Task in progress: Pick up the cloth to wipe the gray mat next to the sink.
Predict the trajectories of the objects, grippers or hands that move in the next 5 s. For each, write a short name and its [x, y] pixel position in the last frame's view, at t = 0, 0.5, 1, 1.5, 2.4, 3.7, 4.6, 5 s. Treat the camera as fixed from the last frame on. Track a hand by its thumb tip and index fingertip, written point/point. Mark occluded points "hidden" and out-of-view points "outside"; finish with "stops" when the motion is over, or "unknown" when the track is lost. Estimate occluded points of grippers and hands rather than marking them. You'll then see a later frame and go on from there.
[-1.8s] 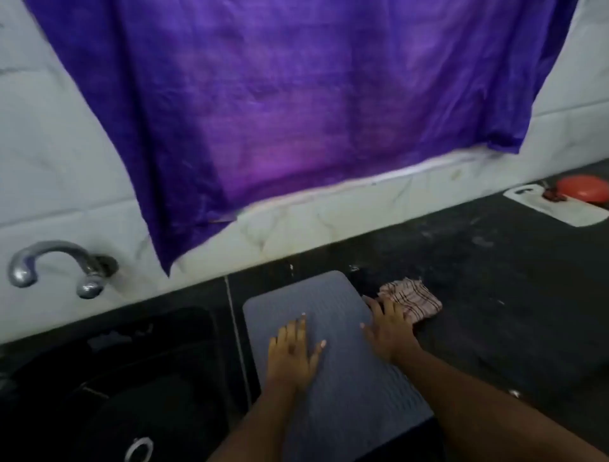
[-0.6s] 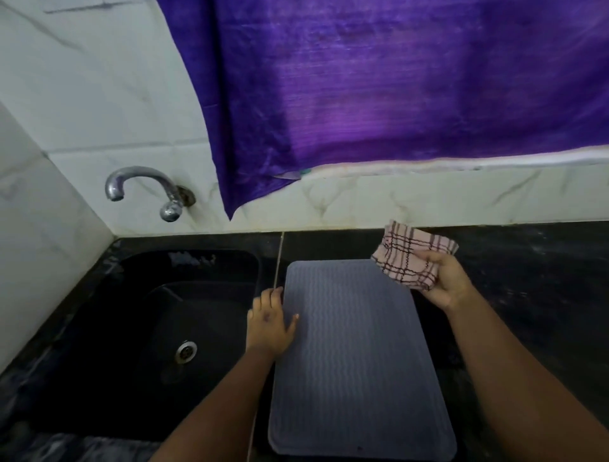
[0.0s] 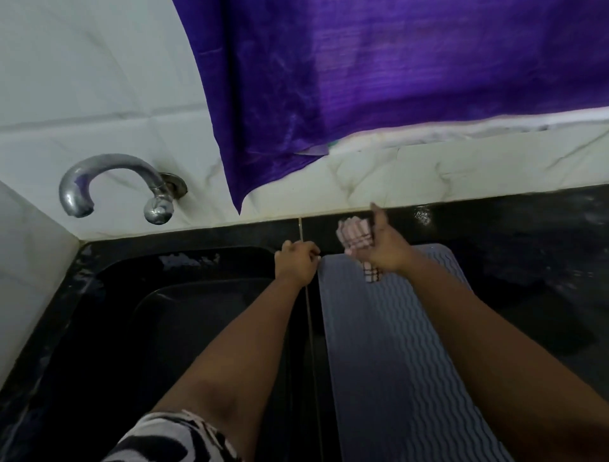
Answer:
pink checkered cloth: [359, 243] [329, 291] [328, 268] [332, 269] [336, 336] outside [347, 238] [334, 271]
left hand: [318, 253]/[316, 251] [320, 251]/[313, 253] [321, 251]/[316, 252] [318, 252]/[312, 250] [339, 290]/[331, 273] [349, 348]/[331, 307] [335, 351]/[323, 265] [332, 354]/[319, 265]
right hand: [348, 251]/[363, 216] [334, 291]/[323, 280] [330, 275]/[326, 263] [340, 275]/[333, 268] [343, 336]/[334, 313] outside [351, 245]/[348, 235] [345, 280]/[334, 256]

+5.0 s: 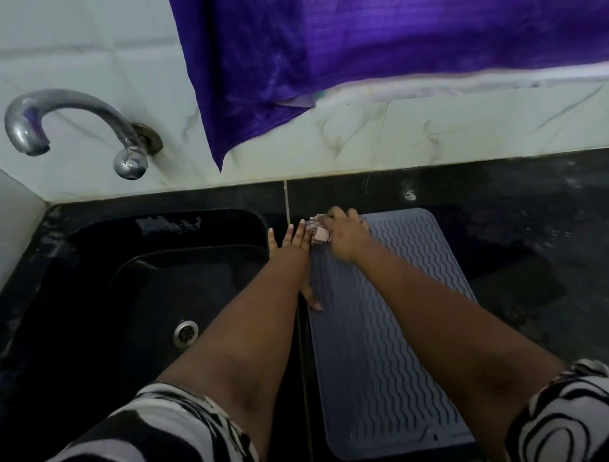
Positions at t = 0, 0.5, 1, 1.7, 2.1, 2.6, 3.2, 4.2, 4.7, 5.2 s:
pink checkered cloth: [320, 231] [345, 281] [341, 328] [357, 377] [355, 352] [367, 445] [418, 311] [360, 314] [332, 250] [376, 353]
left hand: [317, 311]/[305, 226] [316, 311]/[303, 225] [319, 311]/[302, 224] [325, 305]/[326, 261] [321, 313]/[330, 278] [312, 317]/[325, 278] [341, 278]/[329, 241] [333, 303]/[318, 225] stops
right hand: [330, 240]/[321, 217] [343, 284]/[337, 279] [347, 333]/[330, 309] [363, 385]/[343, 358] [356, 355]/[349, 351] [376, 457]/[355, 430] [411, 301]/[390, 293] [369, 321]/[346, 304] [341, 259]/[329, 233] [375, 361]/[362, 351]

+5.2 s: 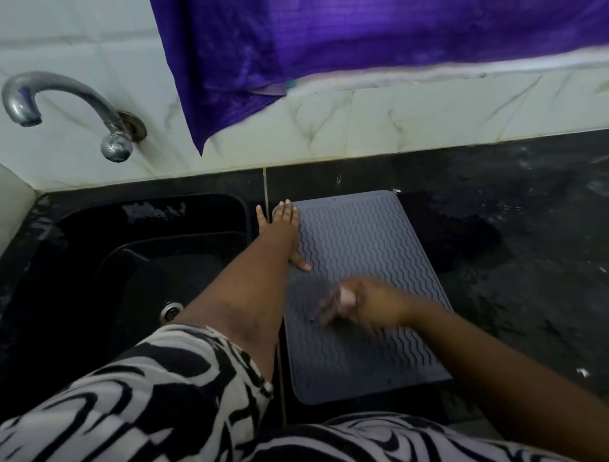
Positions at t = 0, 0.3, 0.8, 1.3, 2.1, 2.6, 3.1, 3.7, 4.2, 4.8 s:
pink checkered cloth: [338, 304] [313, 275] [348, 351] [334, 382] [312, 193] [324, 247] [314, 224] [341, 307] [330, 330] [322, 309]
left hand: [311, 271]/[291, 204] [304, 261]/[290, 228] [304, 258]/[289, 228] [300, 256]/[287, 232] [308, 218]/[302, 196] [304, 217]/[300, 198] [304, 219]/[298, 198] [307, 211]/[302, 191] [311, 241]/[300, 220] [310, 240]/[299, 220]
right hand: [337, 310]/[326, 303] [322, 286]/[311, 259] [349, 353]/[340, 347] [348, 397]/[323, 376] [321, 202]/[313, 173] [320, 254]/[324, 249] [317, 228]/[317, 218] [337, 312]/[335, 314] [340, 341]/[333, 321] [330, 315]/[326, 298]

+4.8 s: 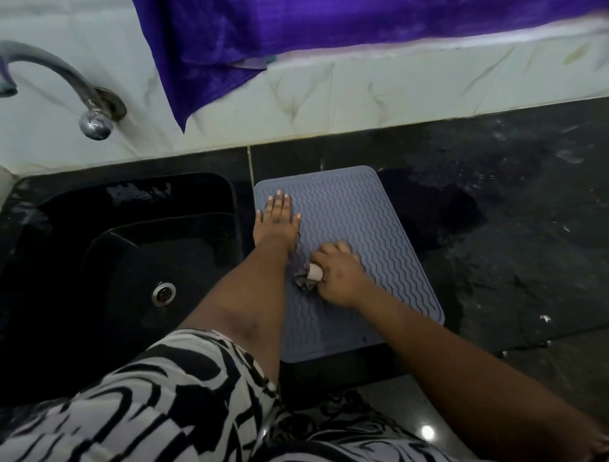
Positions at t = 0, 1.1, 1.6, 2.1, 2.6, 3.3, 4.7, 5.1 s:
pink checkered cloth: [309, 275] [305, 175] [329, 249] [301, 170] [334, 287] [343, 324] [313, 161] [325, 209]
left hand: [296, 213]/[284, 194] [299, 187]/[294, 170] [297, 185]/[293, 169] [297, 185]/[292, 168] [296, 183]/[292, 167] [318, 209]/[316, 191] [306, 180]/[302, 165] [305, 180]/[302, 163]
right hand: [317, 280]/[312, 265] [309, 176]/[305, 164] [326, 259]/[327, 253] [300, 172]/[303, 164] [335, 297]/[331, 283] [345, 328]/[340, 309] [312, 166]/[319, 156] [321, 212]/[329, 206]

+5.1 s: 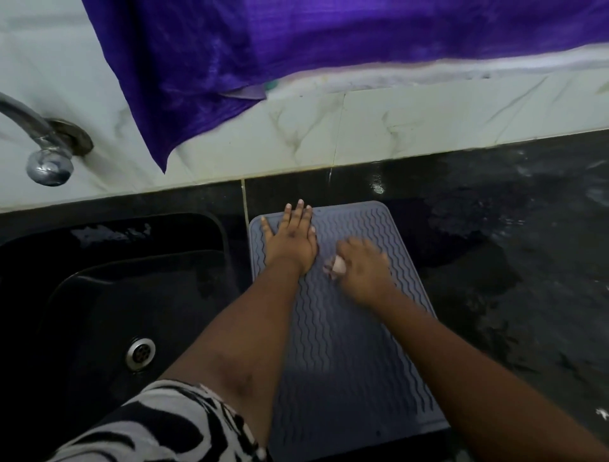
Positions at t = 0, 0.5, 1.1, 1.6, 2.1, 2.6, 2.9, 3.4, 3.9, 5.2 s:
pink checkered cloth: [335, 267] [327, 208] [370, 380] [360, 343] [383, 369] [409, 261] [332, 200] [357, 296] [336, 264] [348, 196]
left hand: [310, 226]/[305, 204] [310, 225]/[305, 203] [311, 227]/[305, 204] [333, 261]/[324, 241] [329, 263]/[318, 241] [329, 226]/[320, 201] [320, 219]/[318, 202] [320, 221]/[318, 202] [323, 232]/[323, 220] [328, 227]/[323, 205]
right hand: [330, 270]/[339, 262] [327, 215]/[333, 208] [370, 383]/[364, 374] [365, 351]/[360, 328] [386, 377]/[383, 364] [402, 265]/[391, 256] [334, 208]/[333, 195] [354, 297]/[358, 290] [337, 265]/[338, 253] [347, 208]/[350, 194]

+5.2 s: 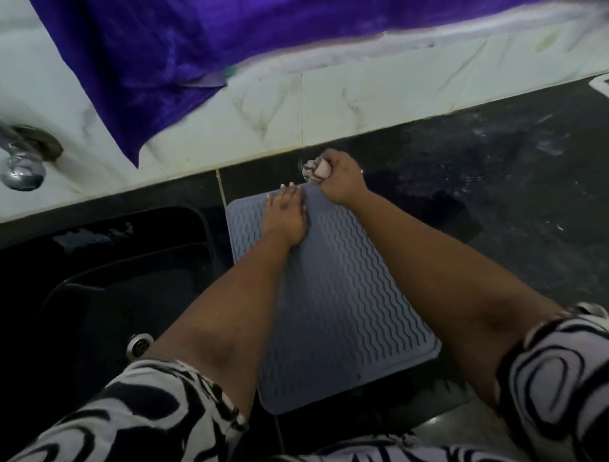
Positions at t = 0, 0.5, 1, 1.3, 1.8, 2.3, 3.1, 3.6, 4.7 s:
pink checkered cloth: [317, 171] [320, 222] [332, 231] [353, 297] [364, 303] [400, 348] [364, 330] [360, 355] [376, 281]
left hand: [303, 203]/[296, 183] [299, 204]/[292, 184] [313, 221]/[305, 202] [315, 229]/[308, 209] [345, 266]/[330, 234] [340, 269]/[324, 241] [329, 270]/[317, 241] [330, 269]/[317, 241] [345, 282]/[317, 241]
right hand: [317, 181]/[319, 169] [320, 227]/[321, 217] [333, 234]/[337, 227] [355, 301]/[349, 281] [373, 308]/[368, 295] [398, 357]/[397, 352] [352, 341]/[357, 324] [356, 354]/[364, 347] [378, 286]/[374, 275]

